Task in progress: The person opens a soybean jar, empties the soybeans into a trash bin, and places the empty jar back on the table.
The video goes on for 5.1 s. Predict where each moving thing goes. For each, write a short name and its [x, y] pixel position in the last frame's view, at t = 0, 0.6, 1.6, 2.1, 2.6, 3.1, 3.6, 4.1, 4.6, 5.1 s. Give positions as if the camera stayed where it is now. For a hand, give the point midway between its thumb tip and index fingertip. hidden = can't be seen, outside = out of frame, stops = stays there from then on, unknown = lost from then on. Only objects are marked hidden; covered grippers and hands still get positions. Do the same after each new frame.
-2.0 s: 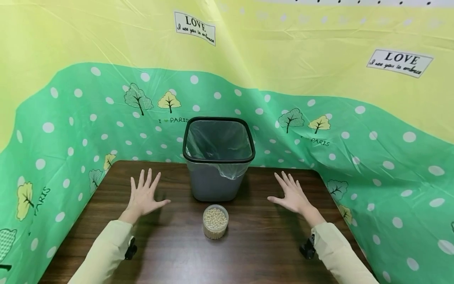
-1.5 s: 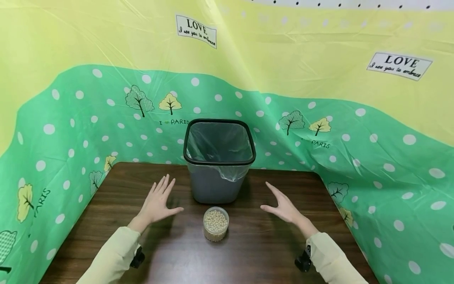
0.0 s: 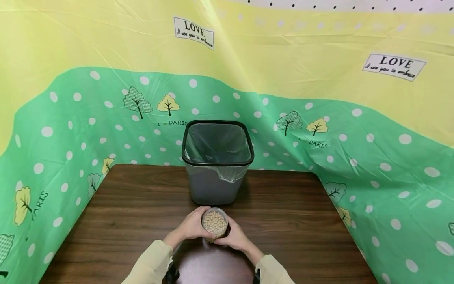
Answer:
clear plastic jar: [214, 226] [215, 221] [222, 206] [224, 206] [226, 204] [228, 207] [228, 210] [229, 211] [230, 209] [228, 212]
round translucent lid: [214, 220] [215, 215] [215, 199] [217, 197] [219, 197] [223, 199] [224, 201] [226, 202] [227, 198] [224, 202]
dried soybeans: [214, 223] [215, 220] [222, 206] [224, 206] [226, 204] [228, 207] [228, 210] [229, 211] [230, 209] [228, 212]
left hand: [220, 223] [220, 217] [219, 203] [220, 200] stops
right hand: [222, 228] [224, 222] [227, 202] [230, 200] [232, 201] [234, 203] [235, 204] stops

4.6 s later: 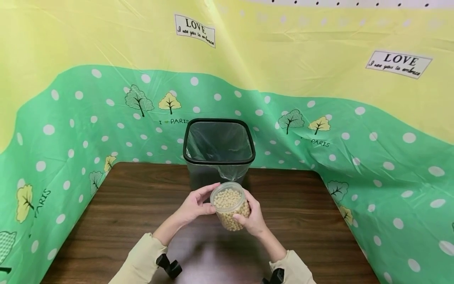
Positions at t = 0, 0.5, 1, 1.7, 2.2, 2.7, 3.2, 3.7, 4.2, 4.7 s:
clear plastic jar: [231, 207] [230, 211] [229, 214] [228, 215] [230, 218] [231, 215] [230, 214] [228, 213] [230, 211] [237, 211]
round translucent lid: [228, 197] [225, 201] [225, 204] [226, 206] [226, 208] [228, 206] [226, 205] [225, 204] [209, 189] [168, 195]
dried soybeans: [231, 207] [230, 211] [229, 214] [228, 215] [229, 218] [231, 215] [230, 214] [228, 213] [229, 209] [236, 209]
left hand: [225, 197] [223, 200] [221, 203] [223, 203] [225, 206] [225, 205] [225, 203] [225, 203] [208, 192] [170, 197]
right hand: [241, 201] [239, 204] [236, 208] [235, 210] [236, 212] [239, 210] [237, 209] [236, 209] [238, 208] [245, 209]

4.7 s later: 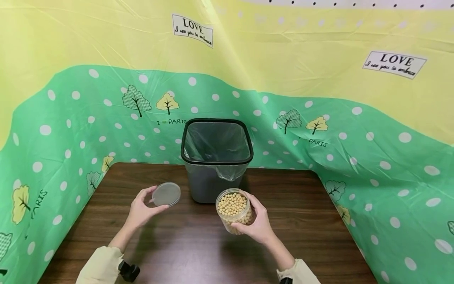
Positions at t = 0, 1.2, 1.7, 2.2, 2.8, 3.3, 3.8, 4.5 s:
clear plastic jar: [235, 211] [238, 215] [252, 195] [266, 152] [254, 129] [251, 134] [253, 133] [253, 130]
round translucent lid: [166, 195] [168, 215] stops
dried soybeans: [234, 209] [238, 212] [252, 193] [265, 150] [253, 130] [246, 136] stops
left hand: [168, 197] [169, 220] [175, 188] [194, 149] stops
right hand: [243, 209] [247, 212] [262, 192] [274, 149] [261, 128] [258, 135] stops

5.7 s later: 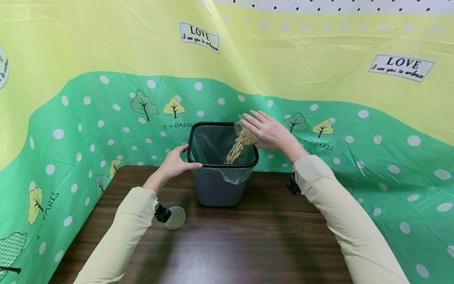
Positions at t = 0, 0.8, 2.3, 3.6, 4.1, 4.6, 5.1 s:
clear plastic jar: [248, 131] [248, 129] [248, 134] [279, 179] [276, 204] [276, 210] [277, 213]
right hand: [255, 134] [254, 129] [253, 133] [289, 176] [286, 201] [285, 209] [287, 214]

